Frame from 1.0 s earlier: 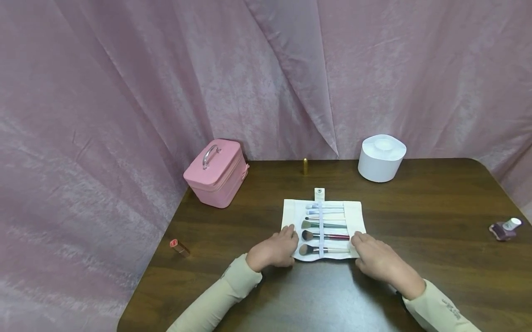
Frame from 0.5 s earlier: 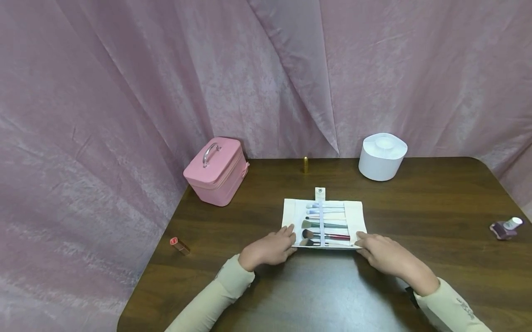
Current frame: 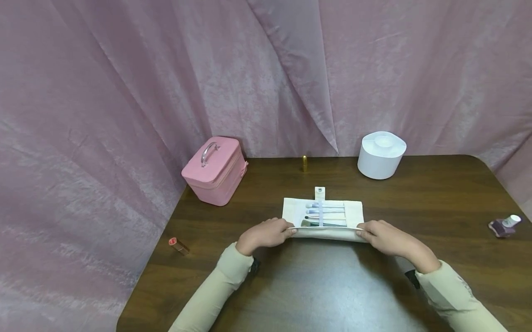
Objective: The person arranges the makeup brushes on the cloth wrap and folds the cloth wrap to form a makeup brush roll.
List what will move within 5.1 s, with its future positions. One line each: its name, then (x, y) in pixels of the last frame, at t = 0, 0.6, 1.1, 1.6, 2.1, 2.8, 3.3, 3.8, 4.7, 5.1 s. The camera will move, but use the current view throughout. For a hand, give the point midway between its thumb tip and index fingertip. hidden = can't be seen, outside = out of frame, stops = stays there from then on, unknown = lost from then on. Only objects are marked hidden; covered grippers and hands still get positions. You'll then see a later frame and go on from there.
left hand: (289, 234) (290, 219) (290, 215) (297, 212) (317, 234) (314, 232) (309, 220) (309, 210) (315, 214) (316, 215)
right hand: (354, 236) (351, 221) (350, 218) (349, 214) (349, 212) (335, 227) (335, 220) (331, 211) (327, 204) (328, 204)

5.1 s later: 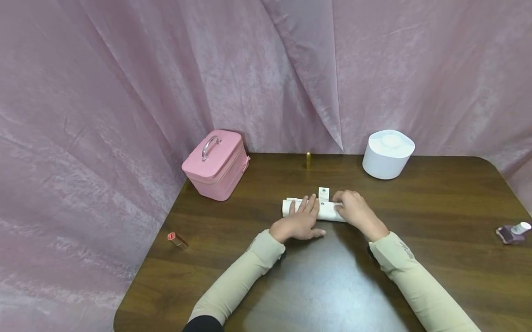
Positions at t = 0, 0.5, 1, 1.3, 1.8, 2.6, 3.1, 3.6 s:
right hand: (331, 204) (331, 197) (324, 193) (324, 196) (323, 201) (325, 206) (324, 210) unknown

